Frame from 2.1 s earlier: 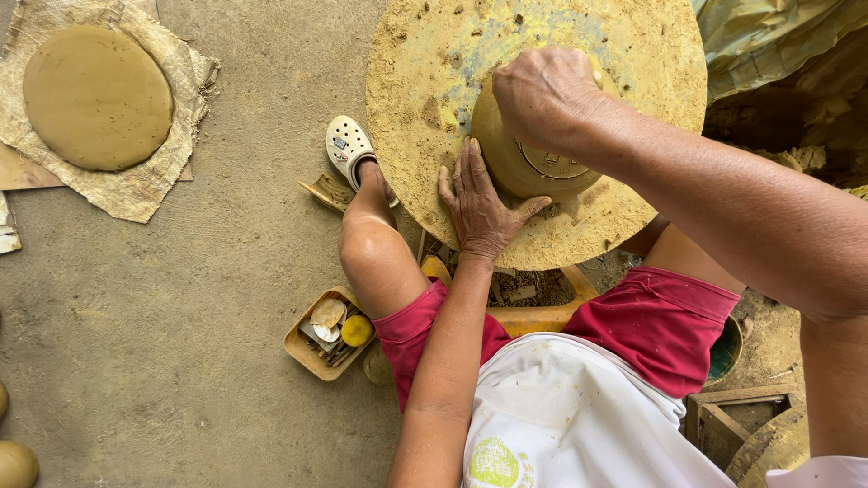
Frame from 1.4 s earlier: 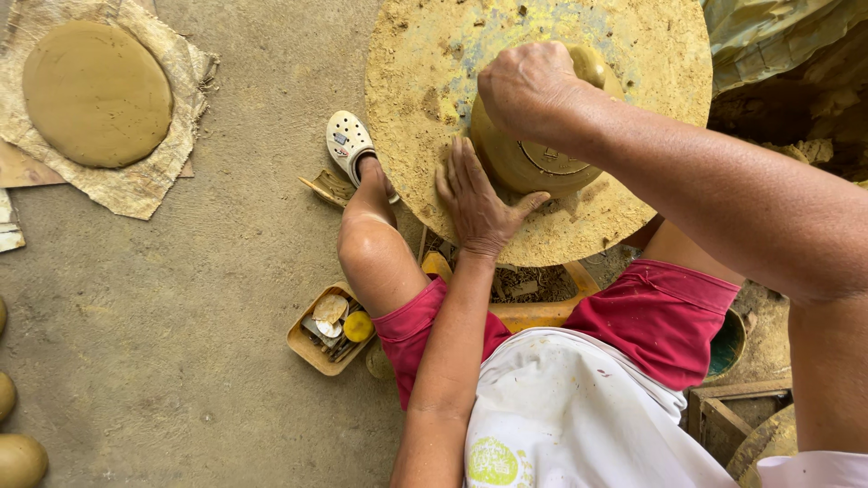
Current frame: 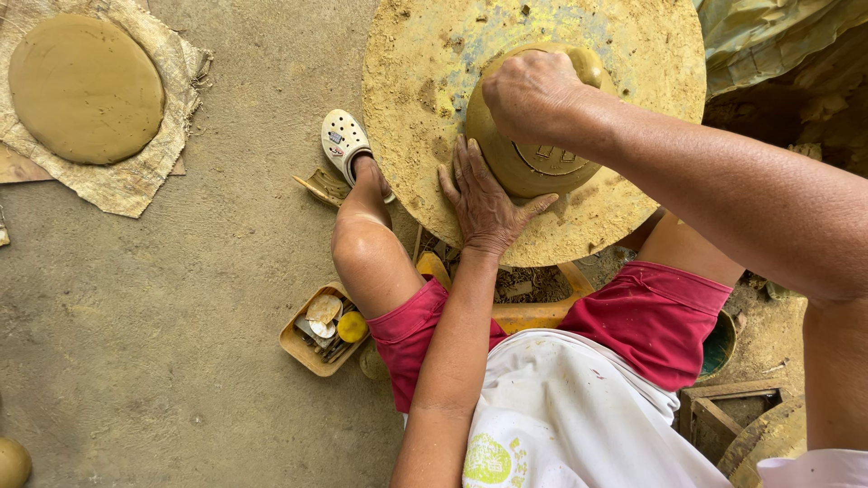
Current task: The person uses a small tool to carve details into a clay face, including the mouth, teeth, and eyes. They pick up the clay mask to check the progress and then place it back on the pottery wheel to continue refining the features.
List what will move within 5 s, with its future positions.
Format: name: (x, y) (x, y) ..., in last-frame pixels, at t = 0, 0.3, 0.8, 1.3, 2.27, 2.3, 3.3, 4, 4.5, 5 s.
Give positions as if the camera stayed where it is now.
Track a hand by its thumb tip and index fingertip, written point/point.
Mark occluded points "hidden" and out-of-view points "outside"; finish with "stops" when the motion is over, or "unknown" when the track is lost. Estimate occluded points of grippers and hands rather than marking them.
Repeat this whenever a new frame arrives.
clay face mask: (538, 130) (536, 127) (533, 129) (530, 125) (524, 123) (524, 123) (552, 112) (559, 102) (561, 103) (567, 102)
round pottery wheel: (534, 103) (533, 104) (534, 105) (534, 103) (532, 104) (533, 103) (542, 88) (533, 78) (539, 79) (544, 78)
small carving knife: hidden hidden hidden hidden hidden hidden (657, 101) (634, 66) (625, 62) (622, 68)
left hand: (556, 199)/(474, 143) (550, 196)/(467, 136) (555, 192)/(471, 148) (548, 193)/(469, 143) (538, 193)/(462, 138) (538, 193)/(462, 138) (496, 159)/(436, 116) (508, 137)/(476, 90) (511, 136)/(475, 90) (536, 177)/(476, 89)
right hand: (513, 98)/(520, 108) (513, 99)/(523, 109) (506, 96)/(516, 105) (505, 106)/(521, 114) (500, 101)/(517, 113) (497, 99)/(517, 111) (674, 92)/(667, 91) (652, 53)/(647, 57) stops

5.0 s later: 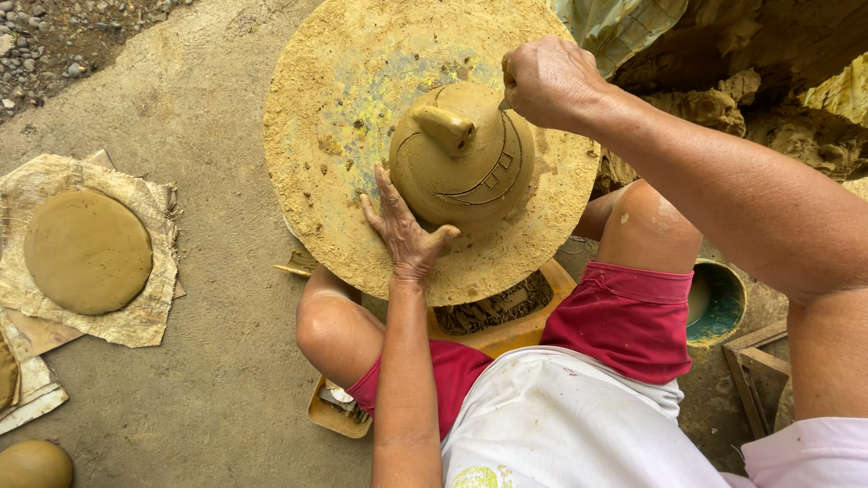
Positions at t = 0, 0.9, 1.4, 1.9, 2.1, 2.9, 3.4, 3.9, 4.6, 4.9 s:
round pottery wheel: (433, 142) (429, 149) (424, 147) (422, 145) (421, 142) (418, 144) (422, 143) (437, 150) (446, 156) (445, 157)
small carving knife: (506, 103) hidden hidden hidden (498, 96) (496, 94) (526, 92) (584, 174) (543, 202) (528, 211)
left hand: (457, 232)/(380, 171) (480, 236)/(396, 170) (483, 230)/(396, 171) (490, 222)/(400, 171) (491, 216)/(395, 169) (496, 209)/(399, 173) (497, 209)/(402, 173) (485, 225)/(389, 186) (495, 234)/(405, 220) (488, 238)/(400, 218)
right hand: (521, 82)/(520, 86) (522, 106)/(515, 103) (520, 106)/(513, 108) (523, 114)/(515, 121) (519, 109)/(510, 113) (525, 105)/(515, 117) (533, 86)/(539, 81) (596, 183)/(601, 182) (543, 212)/(548, 201) (528, 214)/(533, 208)

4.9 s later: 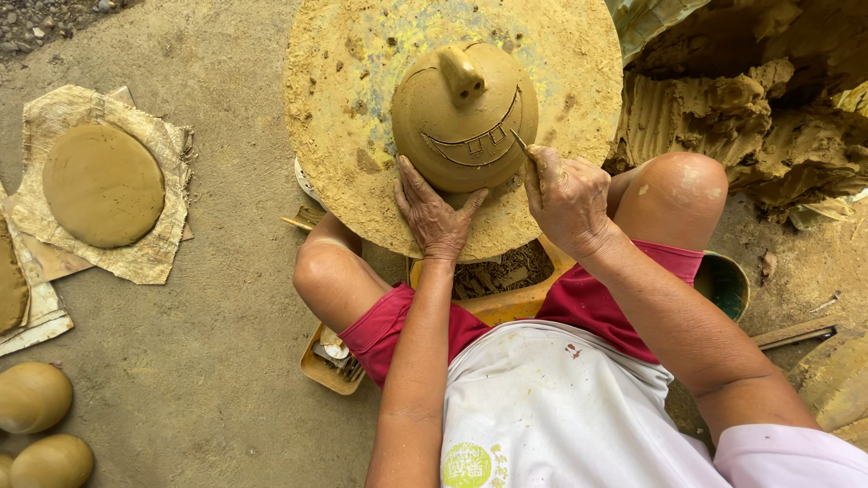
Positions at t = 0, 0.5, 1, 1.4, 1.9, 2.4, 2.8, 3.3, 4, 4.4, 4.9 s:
small carving knife: (529, 156) (520, 153) (522, 147) (522, 147) (523, 146) (523, 146) (520, 141) (519, 137) (518, 139) (519, 143) (521, 146)
right hand: (528, 159)/(534, 153) (521, 157)/(527, 145) (519, 149)/(525, 140) (520, 150)/(525, 141) (520, 152)/(527, 143) (519, 151)/(526, 143) (519, 153)/(530, 144) (521, 143)/(534, 140) (520, 143)/(527, 139) (522, 147)/(528, 143) (523, 151)/(533, 147)

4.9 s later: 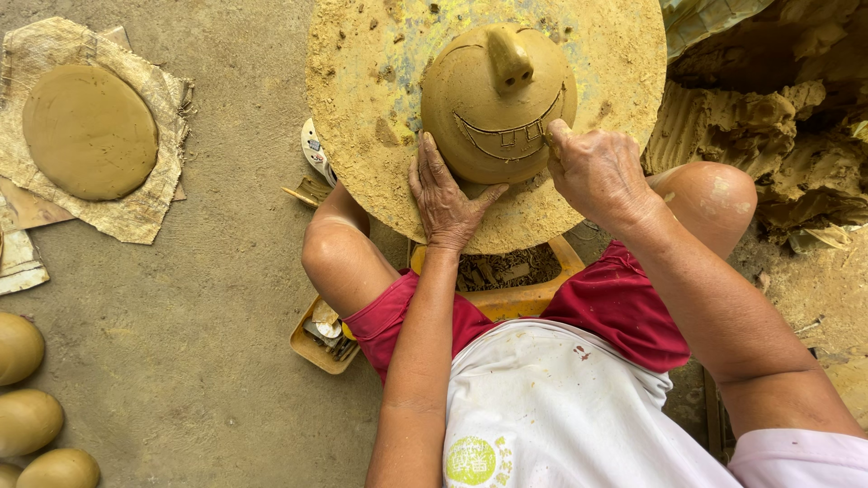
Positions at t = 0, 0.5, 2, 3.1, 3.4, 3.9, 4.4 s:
clay face mask: (498, 104) (499, 104) (508, 97) (509, 91) (510, 91) (508, 90) (510, 102)
small carving knife: (551, 141) (553, 144) (541, 150) (540, 141) (542, 140) (547, 149) (628, 123)
left hand: (509, 186)/(425, 134) (510, 187)/(427, 136) (520, 177)/(436, 125) (522, 174)/(436, 123) (522, 174)/(436, 122) (521, 172)/(435, 123) (512, 185)/(433, 126)
right hand: (552, 147)/(562, 143) (558, 150)/(572, 155) (535, 157)/(548, 145) (537, 152)/(553, 150) (540, 155)/(554, 151) (552, 165)/(562, 156) (640, 120)/(639, 115)

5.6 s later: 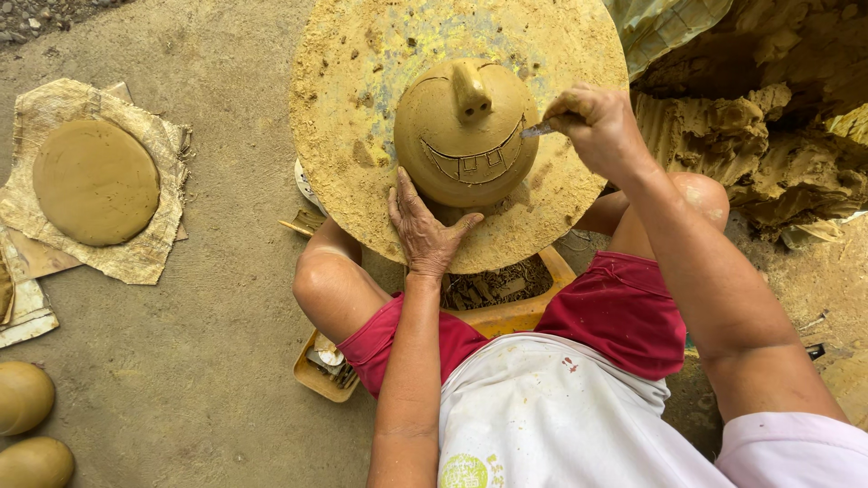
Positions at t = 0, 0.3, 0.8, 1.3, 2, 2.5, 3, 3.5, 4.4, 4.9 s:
clay face mask: (467, 133) (455, 131) (455, 131) (455, 131) (455, 131) (455, 131) (453, 129) (456, 125) (462, 118) (467, 110)
round pottery wheel: (458, 111) (451, 107) (451, 107) (451, 107) (451, 107) (451, 107) (444, 110) (445, 108) (443, 105) (444, 101)
small carving knife: (547, 127) (586, 189) (596, 231) (641, 174) (584, 212) (473, 193) (466, 182) (466, 180) (498, 170) (501, 162)
small clay sliver: (513, 140) (539, 180) (253, 331) hidden hidden hidden hidden hidden hidden hidden
left hand: (484, 218)/(400, 172) (493, 238)/(415, 188) (254, 327)/(236, 311) (346, 344)/(336, 334) (292, 262)/(258, 248) (458, 220)/(398, 183) (456, 230)/(410, 190) (458, 226)/(415, 188) (455, 206)/(409, 162) (469, 209)/(419, 160)
right hand: (553, 116)/(550, 119) (591, 177)/(587, 183) (617, 220)/(616, 228) (655, 181)/(648, 189) (592, 216)/(595, 202) (476, 196)/(474, 181) (469, 188)/(466, 174) (470, 188)/(468, 180) (503, 182)/(498, 162) (508, 178)/(501, 157)

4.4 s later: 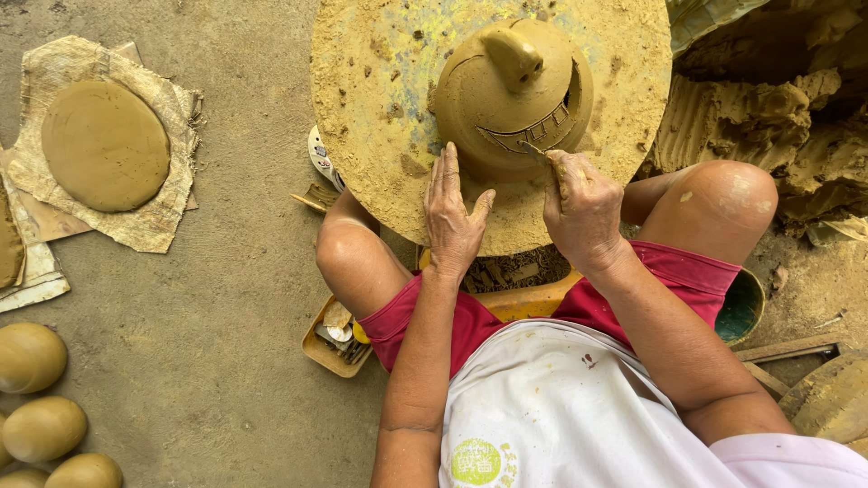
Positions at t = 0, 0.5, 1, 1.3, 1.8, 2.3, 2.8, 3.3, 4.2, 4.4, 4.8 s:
clay face mask: (514, 99) (520, 90) (518, 86) (521, 87) (531, 86) (542, 76) (558, 64) (552, 62) (538, 54) stops
round pottery wheel: (491, 83) (493, 77) (489, 74) (491, 73) (498, 73) (502, 72) (510, 69) (504, 70) (488, 67) stops
small carving knife: (549, 160) (553, 151) (558, 150) (569, 161) (608, 189) (611, 158) (623, 128) (622, 115) (603, 96) (598, 98) (593, 103)
left hand: (493, 195)/(448, 145) (508, 199)/(459, 143) (513, 201)/(461, 147) (509, 195)/(478, 152) (500, 214)/(489, 198) (493, 185)/(479, 178) (506, 147)/(459, 102) (514, 150)/(459, 110) (530, 151)/(464, 112) stops
right hand: (553, 173)/(551, 152) (559, 169)/(554, 145) (556, 157)/(554, 141) (580, 165)/(580, 161) (617, 198)/(619, 189) (623, 165)/(614, 148) (636, 130)/(622, 116) (633, 115)/(619, 104) (612, 93)/(607, 88) (606, 93)/(601, 90) (597, 99)/(594, 95)

